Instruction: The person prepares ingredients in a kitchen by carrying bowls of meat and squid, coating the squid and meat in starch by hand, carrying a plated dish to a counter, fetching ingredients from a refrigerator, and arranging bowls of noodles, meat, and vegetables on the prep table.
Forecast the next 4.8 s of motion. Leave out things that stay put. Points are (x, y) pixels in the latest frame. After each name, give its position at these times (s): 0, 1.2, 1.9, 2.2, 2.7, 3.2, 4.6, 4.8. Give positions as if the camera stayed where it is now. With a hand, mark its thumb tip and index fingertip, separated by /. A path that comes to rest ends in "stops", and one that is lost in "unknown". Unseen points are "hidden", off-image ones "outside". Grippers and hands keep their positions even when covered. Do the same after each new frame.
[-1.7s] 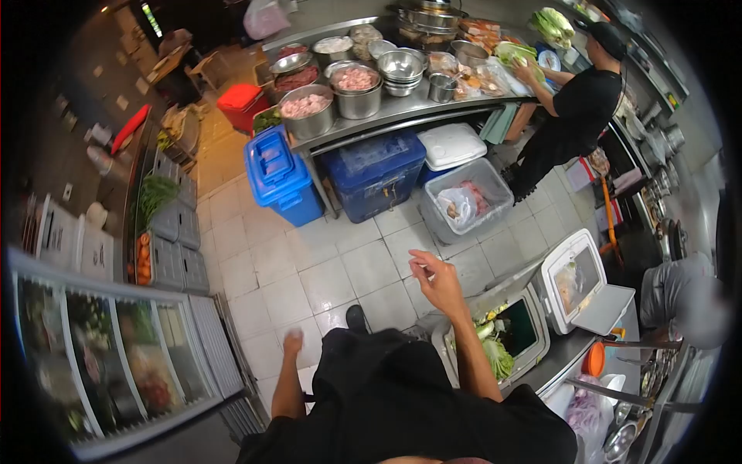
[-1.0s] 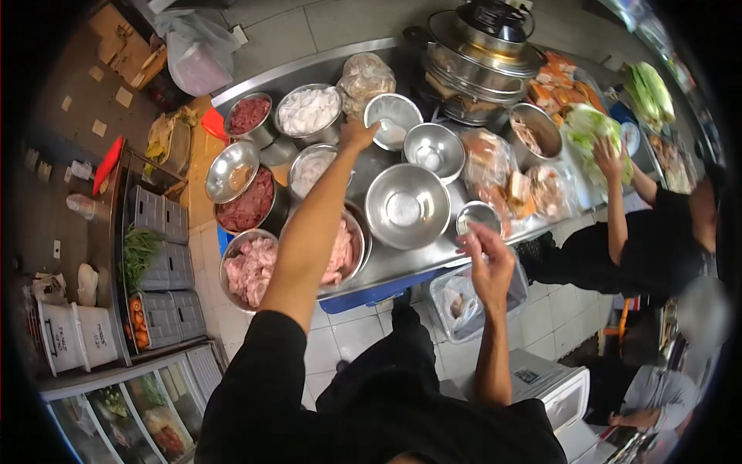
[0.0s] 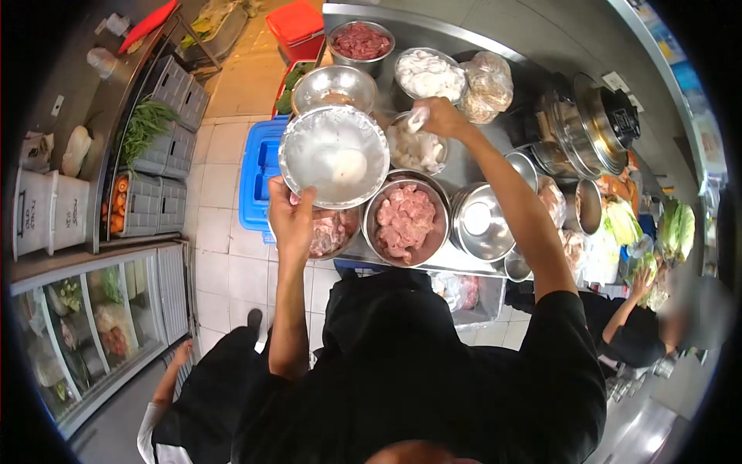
starch-coated steel bowl for squid: (334, 157) (340, 196) (341, 222) (316, 229) (374, 241) (352, 242) (290, 222) (300, 225)
handful of white squid pieces: (417, 118) (337, 178) (338, 189) (316, 202) (371, 180) (356, 178) hidden hidden
left hand: (314, 185)/(301, 173) (314, 199)/(303, 186) (308, 215)/(293, 203) (289, 233)/(277, 222) (341, 203)/(329, 190) (343, 201)/(328, 187) (250, 233)/(231, 218) (254, 229)/(236, 216)
right hand: (420, 124)/(413, 105) (438, 119)/(429, 108) (415, 150)/(410, 139) (434, 115)/(431, 107) (408, 136)/(401, 97) (374, 173)/(363, 159) (521, 196)/(522, 185) (519, 193)/(520, 182)

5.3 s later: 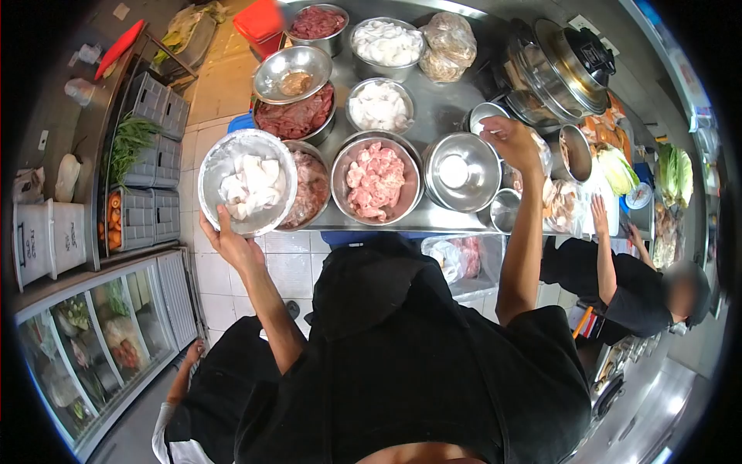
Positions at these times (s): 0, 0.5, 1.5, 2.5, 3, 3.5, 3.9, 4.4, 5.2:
starch-coated steel bowl for squid: (247, 182) (217, 202) (186, 154) (192, 162) (208, 170) (197, 180) (200, 137) (185, 149) (164, 157)
handful of red meat slices: hidden hidden (321, 14) (296, 85) (296, 85) (296, 85) hidden hidden hidden
left hand: (220, 203)/(208, 196) (204, 226)/(185, 224) (169, 172)/(163, 162) (174, 178)/(166, 166) (188, 190)/(175, 176) (179, 202)/(166, 188) (180, 153)/(173, 136) (168, 159)/(168, 142) (147, 170)/(145, 156)
right hand: (484, 130)/(485, 121) (347, 47)/(349, 31) (305, 15)/(304, 6) (314, 21)/(319, 20) (318, 40)/(322, 37) (286, 39)/(284, 32) (326, 63)/(338, 55) (305, 42)/(307, 41) (323, 22)/(330, 23)

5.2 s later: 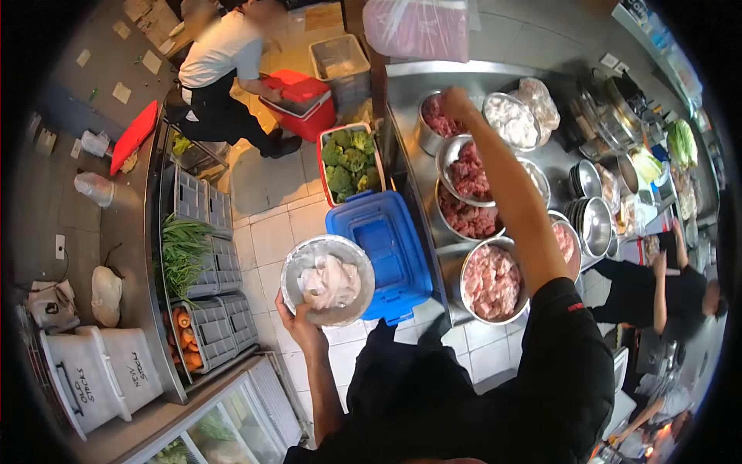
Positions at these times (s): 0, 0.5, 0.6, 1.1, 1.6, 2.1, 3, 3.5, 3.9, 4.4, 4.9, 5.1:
starch-coated steel bowl for squid: (328, 280) (348, 266) (355, 259) (425, 238) (564, 422) outside outside outside outside outside hidden hidden
steel bowl for red meat: (473, 171) (473, 171) (473, 169) (546, 242) outside outside outside outside outside outside stops
left hand: (307, 301)/(287, 282) (323, 283)/(305, 260) (330, 277)/(313, 251) (407, 259)/(388, 218) (549, 423)/(554, 411) outside outside outside outside outside outside outside
right hand: (440, 99)/(444, 99) (496, 132)/(498, 129) (502, 165)/(510, 162) (570, 284)/(576, 274) outside outside outside outside outside outside outside outside

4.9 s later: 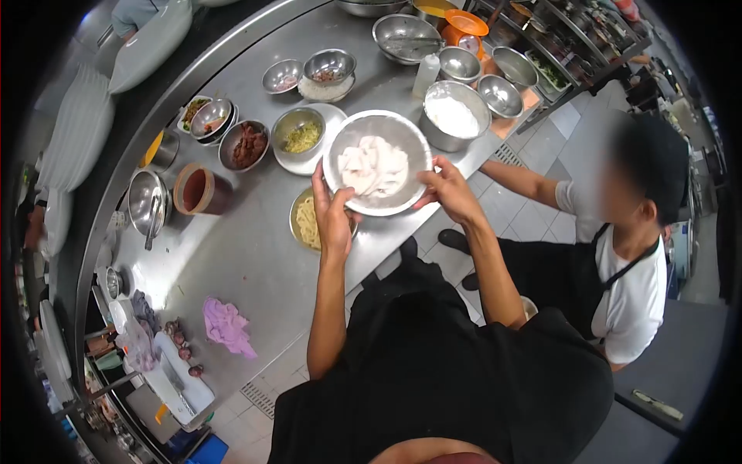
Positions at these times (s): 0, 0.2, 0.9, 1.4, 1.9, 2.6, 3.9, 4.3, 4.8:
starch-coated steel bowl for squid: (377, 162) (433, 75) (476, 13) (478, 13) (478, 13) (478, 13) (472, 20) (468, 27) (413, 128)
translucent squeeze bottle: (425, 75) (425, 75) (425, 75) (424, 72) (440, 15) (434, 16) hidden (423, 71) (423, 71)
left hand: (348, 188)/(327, 158) (346, 176)/(329, 153) (392, 87)/(383, 83) (441, 76)/(437, 64) (473, 16)/(457, 15) (465, 17)/(450, 15) (465, 22)/(464, 24) (455, 31)/(443, 20) (396, 151)/(382, 130)
right hand: (420, 170)/(421, 164) (465, 95)/(466, 94) (486, 22)/(485, 24) (505, 21)/(503, 30) (499, 20)/(497, 29) (504, 27)/(501, 35) (442, 149)/(444, 135) (445, 138)/(442, 137) (445, 136)/(443, 132)

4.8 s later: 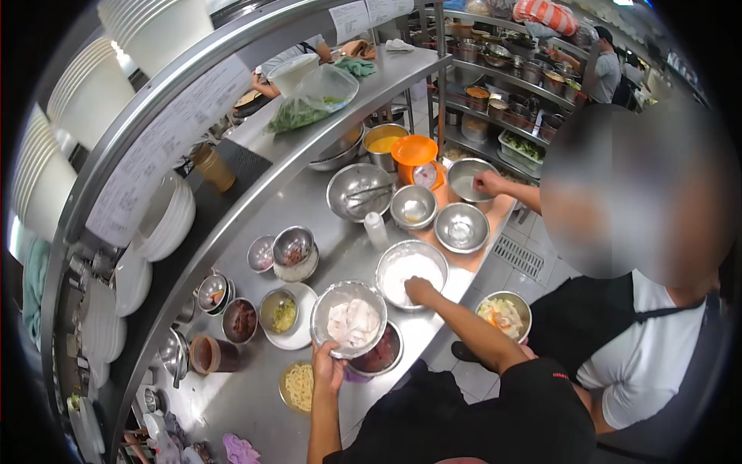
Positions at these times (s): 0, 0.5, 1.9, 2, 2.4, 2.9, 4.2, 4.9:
starch-coated steel bowl for squid: (349, 319) (358, 328) (320, 447) (311, 451) (290, 441) (265, 412) (265, 412) (273, 422)
white dish of stir-fry with broccoli: hidden (201, 280) (201, 280) (201, 280) (201, 280) (201, 280) (200, 297) (191, 317)
left hand: (335, 344)/(326, 322) (349, 349)/(333, 329) (332, 461)/(311, 457) outside/(301, 460) (296, 457)/(280, 452) (182, 359)/(185, 359) (203, 295)/(207, 294) (190, 319)/(192, 312)
right hand: (410, 292)/(409, 287) (410, 277)/(410, 270) (337, 448)/(307, 447) (332, 454)/(303, 453) (305, 460)/(280, 453) (268, 419)/(263, 416) (266, 419)/(261, 411) (294, 435)/(302, 436)

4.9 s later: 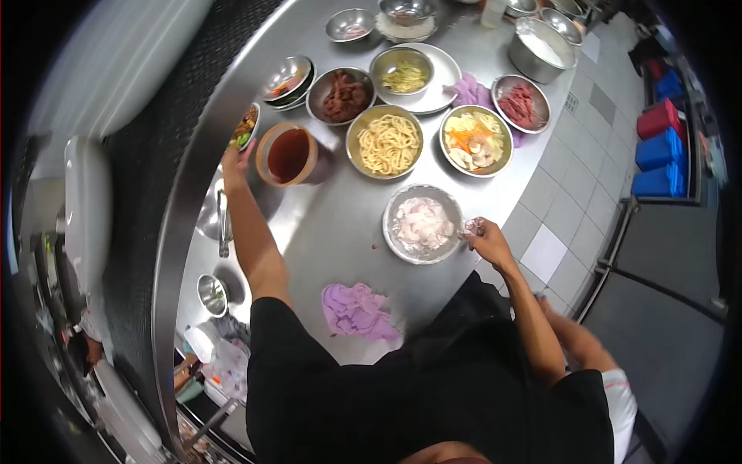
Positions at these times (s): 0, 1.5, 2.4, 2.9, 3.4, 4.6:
starch-coated steel bowl for squid: (423, 224) (674, 222) (675, 190) (682, 148) (684, 112) (667, 95)
white dish of stir-fry with broccoli: (243, 128) (655, 75) hidden hidden hidden hidden
left hand: (237, 139)/(236, 132) (644, 72)/(642, 73) unknown
right hand: (462, 231)/(467, 231) (672, 235)/(669, 234) (672, 186)/(667, 189) unknown

